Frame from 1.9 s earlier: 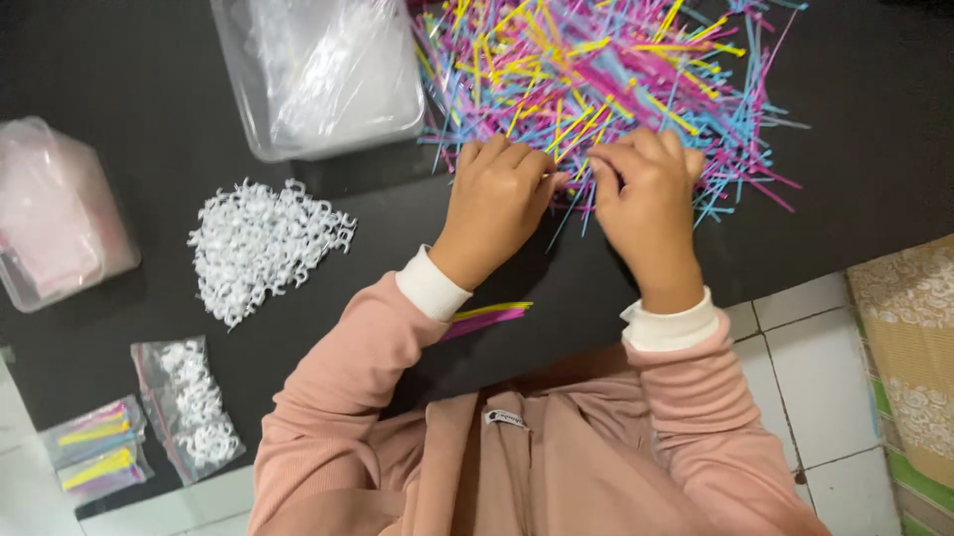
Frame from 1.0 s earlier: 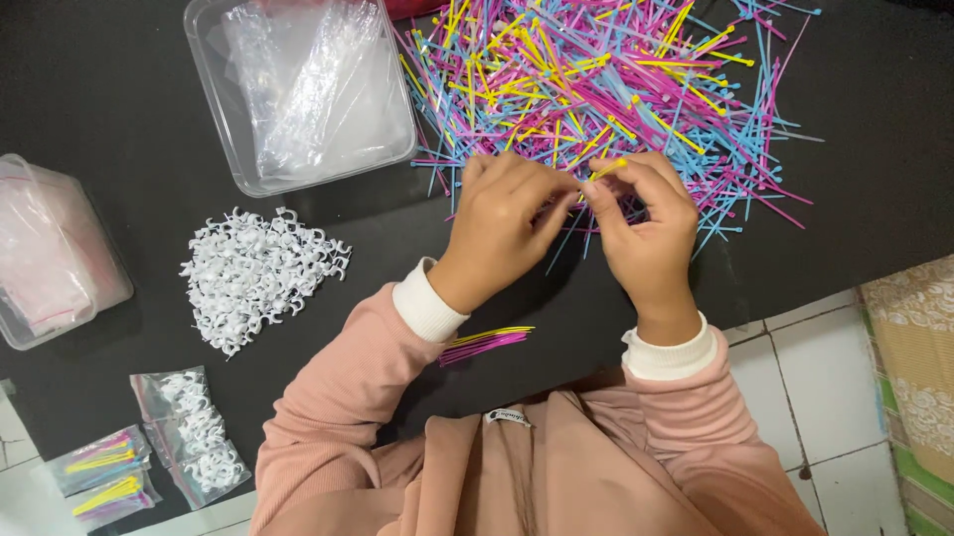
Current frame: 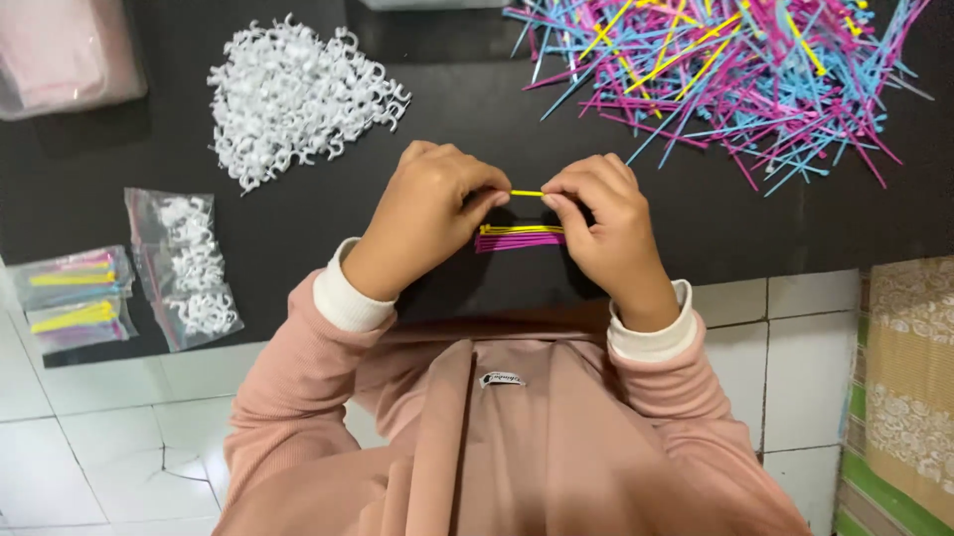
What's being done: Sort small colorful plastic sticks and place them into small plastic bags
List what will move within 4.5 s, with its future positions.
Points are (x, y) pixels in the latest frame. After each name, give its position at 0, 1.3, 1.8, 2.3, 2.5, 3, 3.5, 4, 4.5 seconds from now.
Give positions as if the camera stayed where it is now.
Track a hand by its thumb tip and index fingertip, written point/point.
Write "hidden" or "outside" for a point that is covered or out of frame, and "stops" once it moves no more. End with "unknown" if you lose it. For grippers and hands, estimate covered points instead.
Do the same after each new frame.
yellow plastic stick: hidden hidden (719, 47) (712, 63) (716, 64) (654, 90) (522, 200) (508, 230) (508, 228)
left hand: (501, 198)/(506, 192) (619, 124)/(620, 110) (652, 74)/(641, 66) (661, 99)/(659, 95) (667, 103)/(671, 90) (651, 81)/(664, 74) (496, 200)/(497, 197) (486, 229)/(487, 226) (485, 232)/(486, 230)
right hand: (546, 188)/(544, 189) (684, 99)/(678, 83) (690, 82)/(693, 68) (681, 75)/(682, 66) (688, 77)/(686, 67) (647, 108)/(650, 101) (546, 199)/(544, 201) (534, 229)/(531, 231) (533, 231)/(530, 229)

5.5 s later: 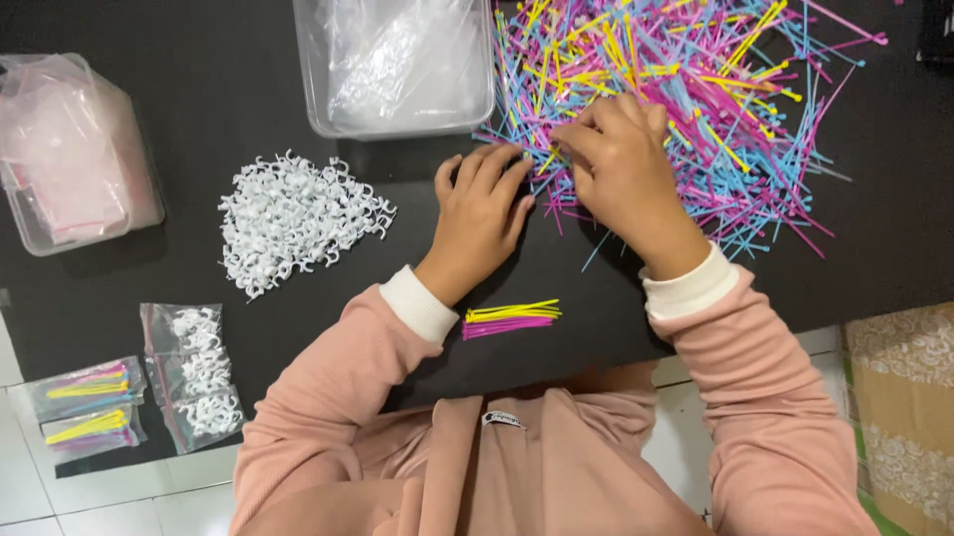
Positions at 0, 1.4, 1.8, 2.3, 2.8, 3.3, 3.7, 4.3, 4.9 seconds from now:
light pink plastic stick: hidden (535, 167) (535, 186) (506, 278) (492, 301) (499, 307) (510, 307) stops
left hand: (528, 197)/(530, 164) (514, 172)/(529, 161) (510, 194)/(515, 190) (481, 292)/(480, 286) (451, 312)/(468, 308) (468, 300)/(489, 296) (526, 205)/(545, 196) (546, 170)/(532, 134) (542, 155)/(544, 116)
right hand: (571, 147)/(553, 139) (538, 158)/(543, 163) (553, 171)/(556, 175) (527, 281)/(523, 279) (516, 305)/(505, 307) (511, 309)/(499, 313) (569, 212)/(562, 207) (554, 142)/(566, 140) (566, 154)/(572, 156)

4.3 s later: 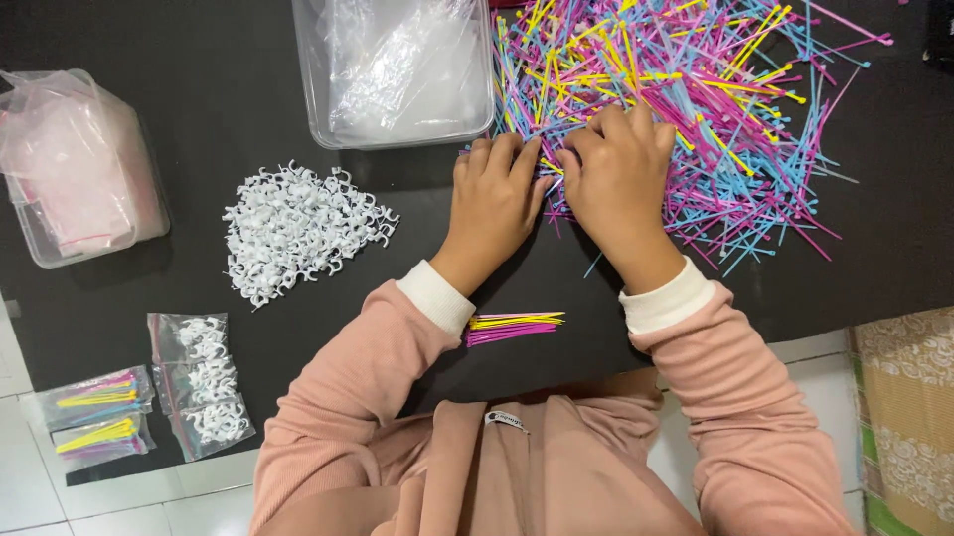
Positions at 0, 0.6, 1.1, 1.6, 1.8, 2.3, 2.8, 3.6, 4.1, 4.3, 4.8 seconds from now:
light pink plastic stick: hidden hidden (572, 176) (511, 280) (494, 304) (491, 313) (519, 309) stops
left hand: (550, 178)/(535, 142) (546, 165)/(547, 126) (561, 200)/(563, 189) (486, 296)/(484, 293) (467, 317)/(468, 313) (466, 332)/(468, 325) (503, 295)/(500, 287) (527, 195)/(515, 147) (531, 189)/(531, 164) stops
right hand: (558, 150)/(570, 147) (570, 163)/(576, 164) (581, 168)/(585, 169) (528, 286)/(525, 286) (511, 310)/(511, 310) (511, 314)/(508, 316) (541, 263)/(534, 258) (525, 139)/(534, 127) (533, 128)/(544, 135) (545, 130)/(554, 139) (540, 135)/(545, 145)

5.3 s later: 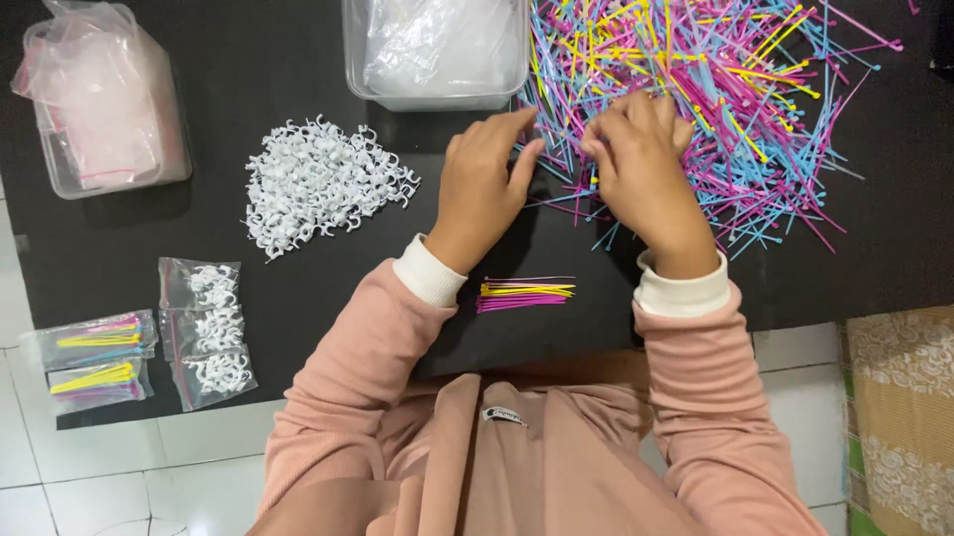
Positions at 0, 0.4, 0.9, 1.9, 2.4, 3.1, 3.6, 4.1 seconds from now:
light pink plastic stick: hidden (583, 143) (563, 179) (501, 276) (500, 280) (527, 274) stops
left hand: (541, 146)/(537, 113) (564, 148)/(565, 143) (545, 193)/(550, 187) (474, 287)/(483, 278) (465, 292)/(482, 284) (547, 187)/(556, 170) (554, 165)/(560, 155) (550, 138)/(561, 112)
right hand: (591, 144)/(589, 149) (601, 146)/(601, 132) (572, 180)/(572, 170) (524, 287)/(511, 279) (533, 286)/(513, 283) (574, 128)/(578, 123) (580, 122)/(587, 122) (586, 117)/(587, 118)

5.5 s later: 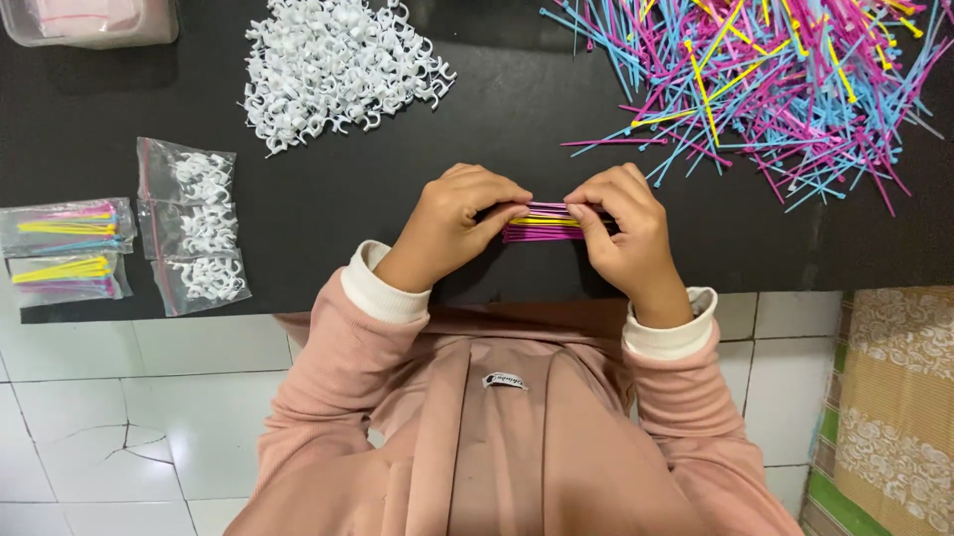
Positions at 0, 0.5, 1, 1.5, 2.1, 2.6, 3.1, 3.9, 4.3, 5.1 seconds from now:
light pink plastic stick: hidden hidden hidden (813, 108) (806, 108) (815, 109) (846, 140) (572, 189) (542, 193) hidden
bunch of yellow and pink sticks: (543, 223) (543, 223) (543, 223) (543, 223) (543, 223) (543, 223) (543, 223) (543, 223) (546, 217) (523, 219)
left hand: (527, 207)/(532, 199) (529, 211)/(531, 202) (658, 173)/(655, 165) (787, 136)/(808, 116) (811, 97)/(793, 102) (799, 96)/(780, 97) (789, 140)/(804, 120) (548, 192)/(552, 184) (508, 218)/(508, 178) (507, 237)/(503, 212)
right hand: (569, 198)/(564, 200) (571, 210)/(567, 208) (686, 177)/(683, 171) (825, 125)/(832, 116) (807, 117)/(815, 116) (842, 103)/(838, 106) (897, 144)/(867, 147) (597, 185)/(597, 183) (576, 201)/(571, 183) (535, 226)/(536, 216)

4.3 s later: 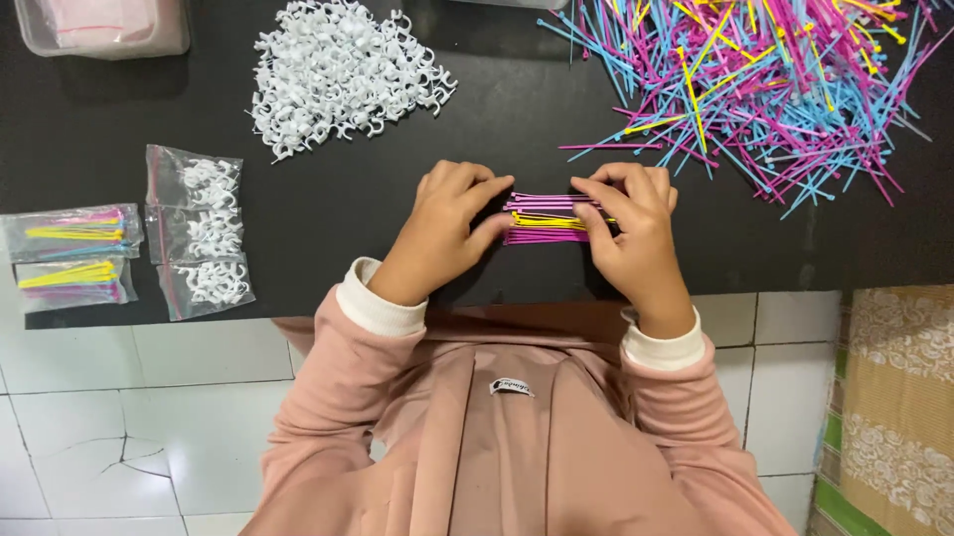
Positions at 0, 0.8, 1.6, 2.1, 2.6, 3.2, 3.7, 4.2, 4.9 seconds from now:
bunch of yellow and pink sticks: (547, 220) (524, 223) (550, 215) stops
small clear plastic bag: hidden hidden hidden hidden hidden outside outside (539, 54) (425, 171)
left hand: (511, 220)/(510, 180) (510, 239)/(506, 214) (489, 60)/(479, 26) outside outside outside outside (454, 81)/(460, 52) (413, 223)/(412, 213)
right hand: (577, 201)/(572, 185) (538, 228)/(538, 218) (539, 125)/(537, 110) outside outside outside outside (612, 20)/(612, 32) (449, 240)/(452, 203)

